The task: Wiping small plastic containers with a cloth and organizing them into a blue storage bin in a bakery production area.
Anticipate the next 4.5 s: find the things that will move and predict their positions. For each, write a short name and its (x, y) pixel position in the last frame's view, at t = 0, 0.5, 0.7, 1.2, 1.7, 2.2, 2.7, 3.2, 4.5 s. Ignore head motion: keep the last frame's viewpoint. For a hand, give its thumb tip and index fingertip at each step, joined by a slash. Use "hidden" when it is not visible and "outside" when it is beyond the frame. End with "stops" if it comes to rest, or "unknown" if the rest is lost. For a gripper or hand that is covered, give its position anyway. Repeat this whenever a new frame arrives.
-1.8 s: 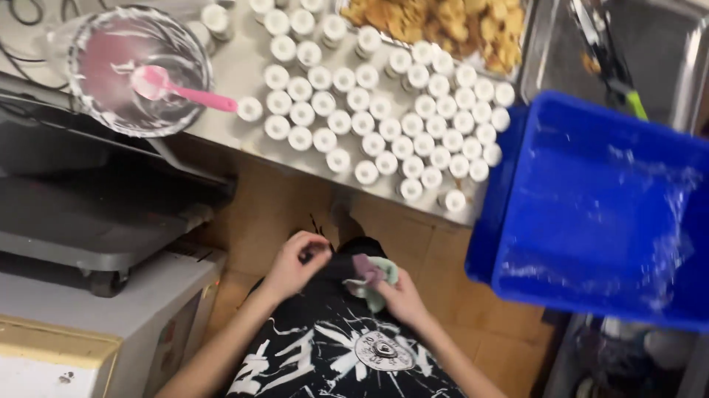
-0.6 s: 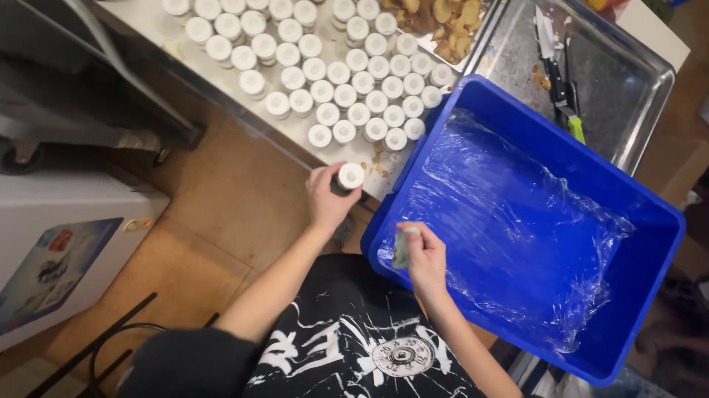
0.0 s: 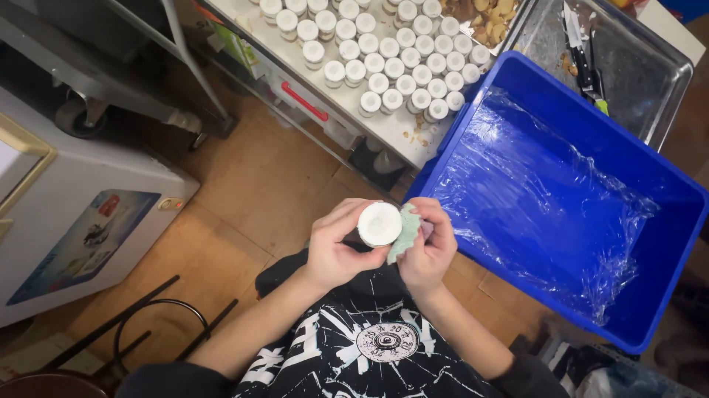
green and purple cloth: (407, 233) (381, 254) (393, 255) (453, 223) (476, 218) (442, 232) (388, 242) (451, 215) (445, 197)
small white-topped plastic jar: (379, 224) (355, 232) (364, 245) (431, 219) (451, 202) (416, 219) (359, 240) (372, 221) (412, 201)
left hand: (385, 241)/(378, 200) (367, 259)/(344, 211) (368, 271)/(359, 217) (420, 245)/(408, 202) (415, 190)/(444, 184) (391, 190)/(411, 202) (356, 203)/(362, 221) (363, 190)/(372, 208) (392, 171)/(409, 182)
right hand: (412, 224)/(414, 214) (383, 250)/(392, 235) (393, 246)/(403, 232) (447, 216)/(457, 203) (475, 213)/(482, 200) (444, 221)/(440, 211) (386, 231)/(382, 223) (455, 185)/(443, 190) (434, 181)/(430, 183)

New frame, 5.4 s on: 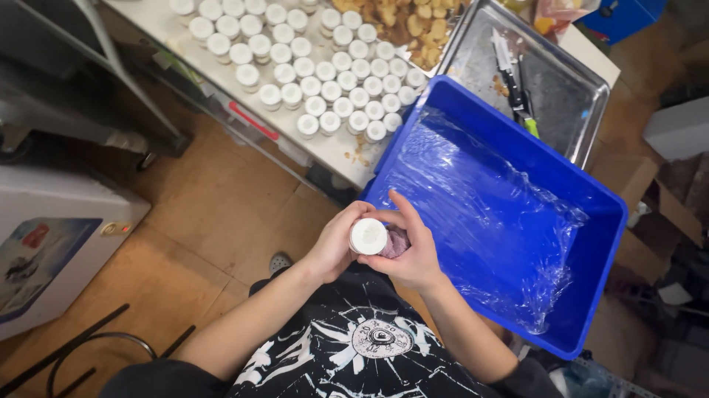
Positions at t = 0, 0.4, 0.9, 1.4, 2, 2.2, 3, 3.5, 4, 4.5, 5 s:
green and purple cloth: (394, 242) (441, 165) (458, 174) (459, 185) (432, 127) (430, 127) (440, 196) (420, 214) (408, 216) (434, 250) (428, 251)
small white-topped plastic jar: (368, 237) (432, 153) (455, 157) (458, 170) (426, 111) stops
small white-topped plastic jar: (308, 125) (308, 125) (308, 125) (308, 125) (308, 125) (308, 125) (308, 125) (292, 133) (356, 195) (395, 234) (391, 249)
left hand: (361, 203)/(379, 212) (326, 202)/(337, 204) (422, 175)/(415, 152) (436, 139)/(426, 106) (389, 232)/(389, 213) (384, 234)/(383, 215) (299, 152)/(282, 135) (307, 140)/(287, 128) (374, 211)/(359, 186) (406, 251)/(379, 215) (404, 261)/(386, 230)
right hand: (364, 258)/(392, 191) (420, 163)/(452, 142) (442, 163)/(469, 153) (446, 177)/(471, 165) (415, 125)/(442, 105) (412, 125)/(439, 105) (447, 180)/(444, 188) (432, 205)/(432, 202) (419, 213)/(413, 196) (417, 248)/(427, 233) (413, 247)/(418, 232)

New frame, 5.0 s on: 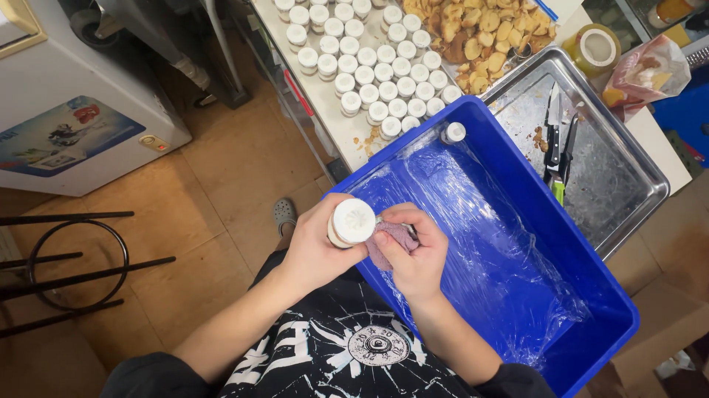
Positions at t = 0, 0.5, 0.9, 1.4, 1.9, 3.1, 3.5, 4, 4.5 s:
green and purple cloth: (390, 242) (386, 241) (381, 243) (377, 243) (380, 240) (327, 251) (289, 283) (299, 284) (376, 289)
small white-topped plastic jar: (352, 222) (344, 232) (341, 232) (335, 231) (340, 240) (286, 274) (252, 327) (236, 378) (344, 286)
left hand: (364, 243)/(357, 206) (364, 241)/(350, 206) (359, 246)/(346, 212) (357, 245)/(347, 208) (370, 256)/(351, 216) (314, 273)/(297, 247) (269, 340)/(272, 309) (252, 388)/(264, 357) (356, 291)/(330, 219)
right hand: (378, 233)/(388, 221) (372, 236)/(381, 221) (367, 236)/(376, 222) (366, 237)/(375, 223) (371, 232)/(380, 219) (323, 242)/(326, 229) (283, 274)/(285, 261) (300, 265)/(300, 259) (336, 308)/(357, 261)

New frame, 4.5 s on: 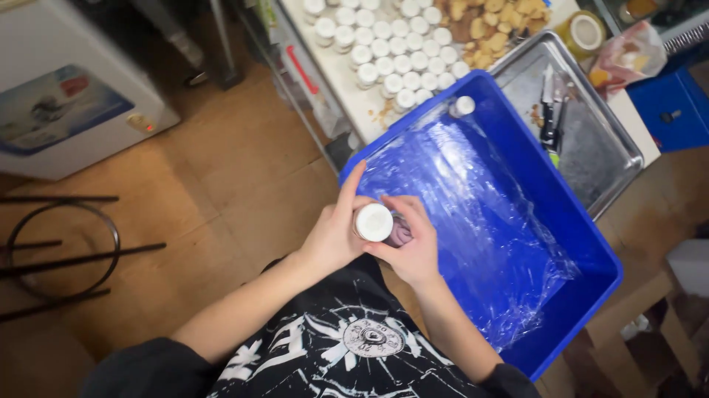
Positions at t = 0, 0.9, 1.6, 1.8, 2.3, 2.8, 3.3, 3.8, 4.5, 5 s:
green and purple cloth: (399, 230) (482, 138) (456, 221) (443, 244) (457, 221) (474, 226) (470, 253) (395, 219) (345, 220) (338, 222)
small white-topped plastic jar: (373, 222) (480, 124) (469, 119) stops
small white-topped plastic jar: (367, 74) (367, 74) (367, 74) (358, 77) (345, 95) (443, 175) (451, 225) (359, 207) (282, 192) (290, 198)
left hand: (380, 233)/(357, 162) (380, 196)/(359, 149) (362, 95)/(343, 70) (367, 95)/(350, 76) (355, 109)/(337, 91) (454, 190)/(438, 160) (456, 232)/(445, 205) (378, 225)/(361, 180) (321, 204)/(289, 171) (316, 208)/(291, 173)
right hand: (361, 249)/(380, 205) (467, 129)/(480, 118) (470, 201)/(466, 207) (459, 231)/(456, 229) (452, 212)/(460, 204) (466, 227)/(483, 211) (459, 244)/(475, 240) (389, 218)/(402, 204) (353, 199)/(346, 189) (316, 215)/(335, 209)

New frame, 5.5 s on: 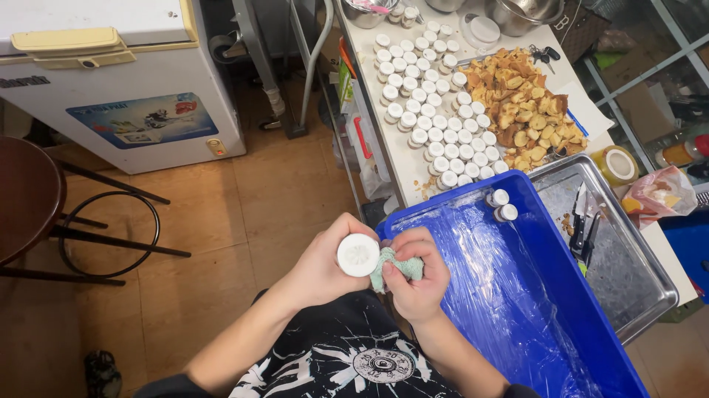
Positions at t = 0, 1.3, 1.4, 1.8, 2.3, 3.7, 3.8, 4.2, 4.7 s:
green and purple cloth: (394, 269) (464, 305) (477, 301) (518, 269) (505, 260) (495, 337) (502, 341) (516, 383) (560, 386)
small white-topped plastic jar: (358, 254) (461, 272) (479, 274) (537, 254) (527, 242) (533, 233) stops
small white-topped plastic jar: (419, 137) (419, 137) (419, 137) (419, 137) (419, 137) (416, 203) (430, 230) (510, 303) (564, 325)
left hand: (374, 275)/(366, 238) (451, 291)/(465, 232) (467, 288)/(481, 233) (449, 274)/(451, 231) (426, 258)/(423, 226) (431, 214)/(418, 194) (445, 243)/(430, 221) (510, 327)/(501, 295) (568, 352)/(553, 315)
right hand: (384, 261)/(399, 258) (442, 295)/(463, 262) (456, 288)/(476, 262) (520, 252)/(536, 250) (511, 244)/(530, 242) (506, 346)/(507, 339) (507, 345)/(505, 340) (523, 356)/(524, 350) (571, 364)/(584, 353)

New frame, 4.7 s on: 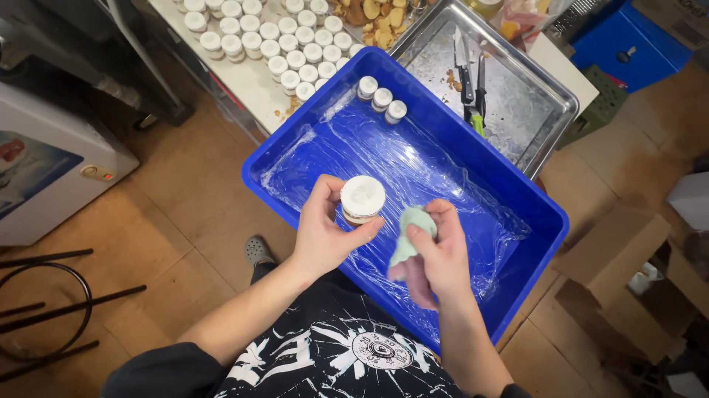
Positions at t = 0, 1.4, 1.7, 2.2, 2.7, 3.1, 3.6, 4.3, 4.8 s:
green and purple cloth: (412, 252) (381, 257) (380, 257) (370, 260) (362, 262) (362, 259) (366, 255) (391, 247) (393, 243)
small white-topped plastic jar: (362, 199) (356, 220) (347, 235) (336, 240) (329, 241) (326, 242) (339, 256) (357, 251) (339, 206)
left hand: (381, 222)/(356, 193) (368, 245)/(363, 202) (368, 253)/(363, 216) (363, 253)/(353, 218) (356, 253)/(343, 212) (356, 257)/(343, 221) (350, 278)/(340, 192) (359, 270)/(354, 175) (359, 228)/(350, 179)
right hand: (415, 228)/(427, 211) (382, 233)/(393, 228) (379, 232)/(390, 227) (369, 237)/(379, 232) (358, 239)/(370, 234) (360, 235)/(368, 229) (361, 230)/(369, 224) (387, 216)/(394, 209) (400, 221)/(406, 213)

